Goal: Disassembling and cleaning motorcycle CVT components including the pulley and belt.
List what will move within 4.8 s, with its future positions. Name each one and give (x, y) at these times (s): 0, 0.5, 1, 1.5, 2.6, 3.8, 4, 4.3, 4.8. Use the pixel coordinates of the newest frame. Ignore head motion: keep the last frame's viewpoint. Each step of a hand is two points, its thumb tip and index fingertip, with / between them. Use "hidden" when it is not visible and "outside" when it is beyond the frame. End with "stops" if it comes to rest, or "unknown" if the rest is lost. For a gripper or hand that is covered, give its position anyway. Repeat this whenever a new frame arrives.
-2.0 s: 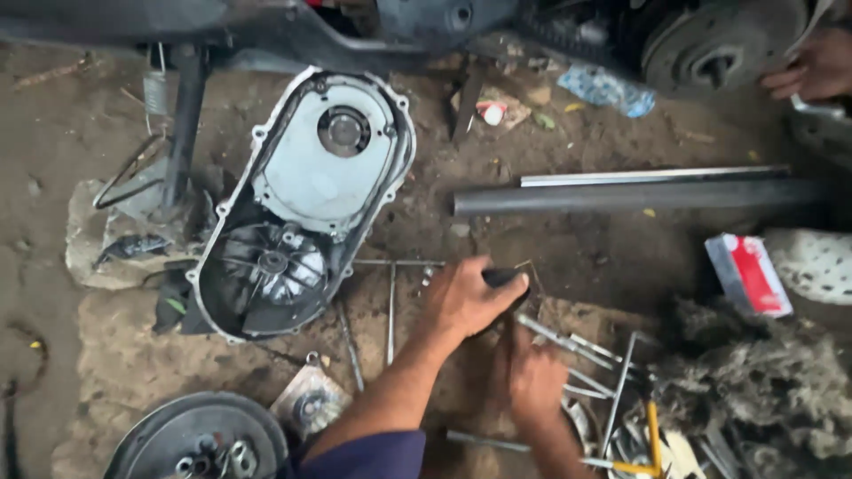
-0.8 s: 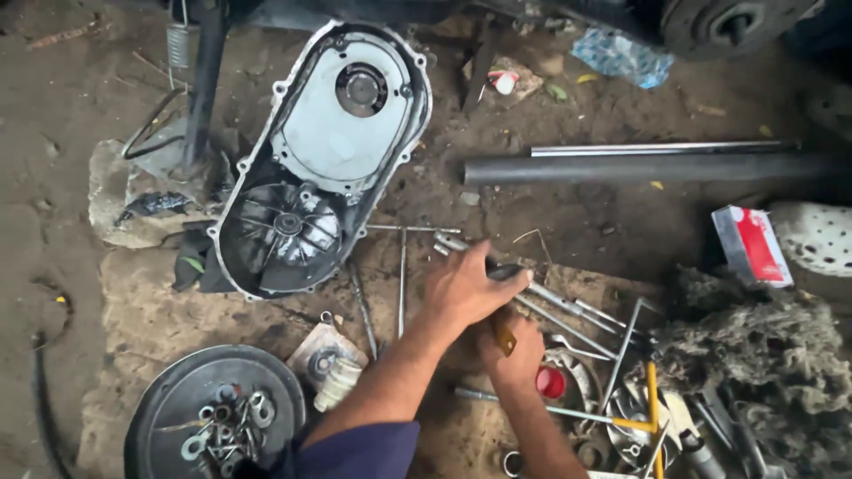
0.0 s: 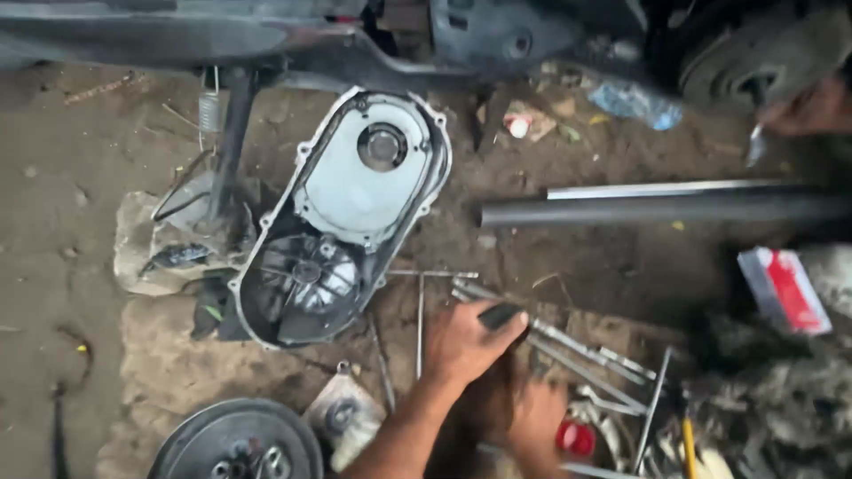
dark metal clutch bell: (498, 323) (495, 318) (496, 325) (486, 327) (518, 295) (518, 311) (522, 307) (512, 313) (504, 308)
orange-handled scraping tool: (519, 366) (504, 380) (494, 389) (632, 391) (522, 345) (541, 352) (519, 377) (526, 382) (533, 388)
left hand: (521, 308)/(502, 297) (527, 309)/(510, 296) (514, 306)/(497, 297) (493, 288)/(483, 310) (546, 298)/(508, 302) (535, 312)/(507, 308) (536, 309)/(514, 298) (534, 307)/(513, 297) (517, 308)/(500, 299)
right hand: (491, 382)/(506, 347) (494, 366)/(505, 347) (481, 384)/(504, 350) (598, 363)/(583, 344) (506, 351)/(531, 325) (516, 348)/(526, 335) (505, 350)/(507, 343) (499, 356)/(506, 353) (516, 370)/(511, 364)

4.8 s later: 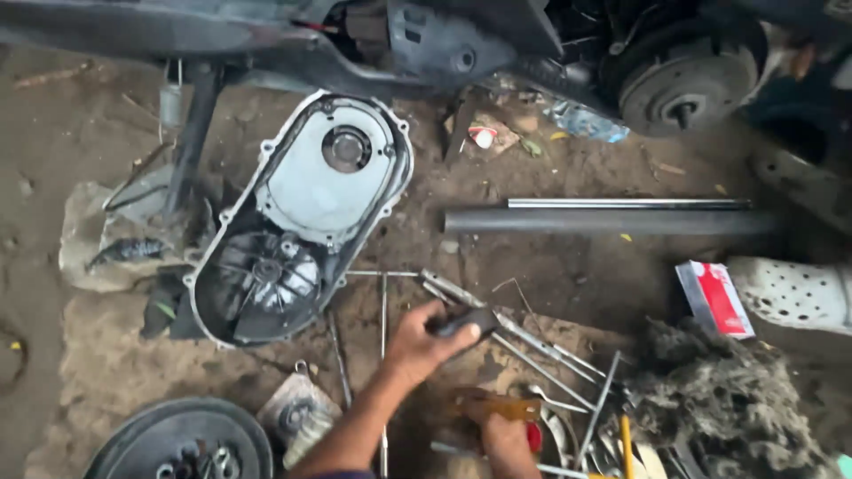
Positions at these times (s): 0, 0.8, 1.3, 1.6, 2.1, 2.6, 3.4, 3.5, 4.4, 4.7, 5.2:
dark metal clutch bell: (465, 327) (450, 348) (477, 325) (485, 337) (485, 327) (482, 327) (473, 327) (480, 324) (430, 355) (437, 406) (491, 326)
orange-handled scraping tool: (495, 407) (532, 411) (555, 405) (529, 388) (497, 369) (500, 368) (491, 374) (482, 369) (567, 414) (603, 430) (534, 387)
left hand: (476, 327)/(462, 319) (467, 341)/(449, 312) (482, 314)/(455, 293) (508, 338)/(491, 310) (503, 336)/(494, 311) (500, 334)/(489, 308) (490, 337)/(486, 308) (489, 337)/(484, 307) (451, 324)/(424, 302) (459, 355)/(431, 328) (517, 311)/(488, 283)
right hand: (478, 389)/(474, 384) (518, 387)/(495, 380) (539, 382)/(519, 377) (515, 370)/(510, 349) (480, 386)/(498, 354) (485, 380)/(497, 358) (478, 372)/(478, 363) (468, 376)/(477, 372) (549, 393)/(533, 402) (581, 393)/(556, 376) (517, 362)/(511, 345)

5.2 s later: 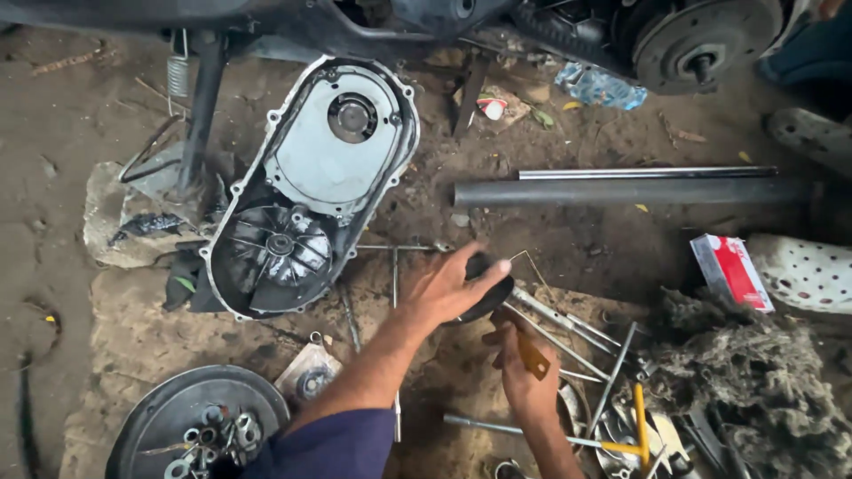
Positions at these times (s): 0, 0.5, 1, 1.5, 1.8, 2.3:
dark metal clutch bell: (482, 289) (475, 267) (475, 281) (470, 288) (466, 284) (461, 288)
orange-handled scraping tool: (524, 346) (488, 312) (486, 320) (486, 325) (478, 327) (515, 360)
left hand: (506, 274)/(480, 248) (487, 264)/(481, 253) (489, 282)/(487, 265) (481, 291)/(479, 269) (476, 291)/(479, 272) (473, 287)/(469, 264)
right hand: (508, 323)/(503, 308) (479, 324)/(489, 297) (471, 329)/(484, 305) (472, 330)/(477, 319) (466, 340)/(471, 327) (491, 361)/(483, 363)

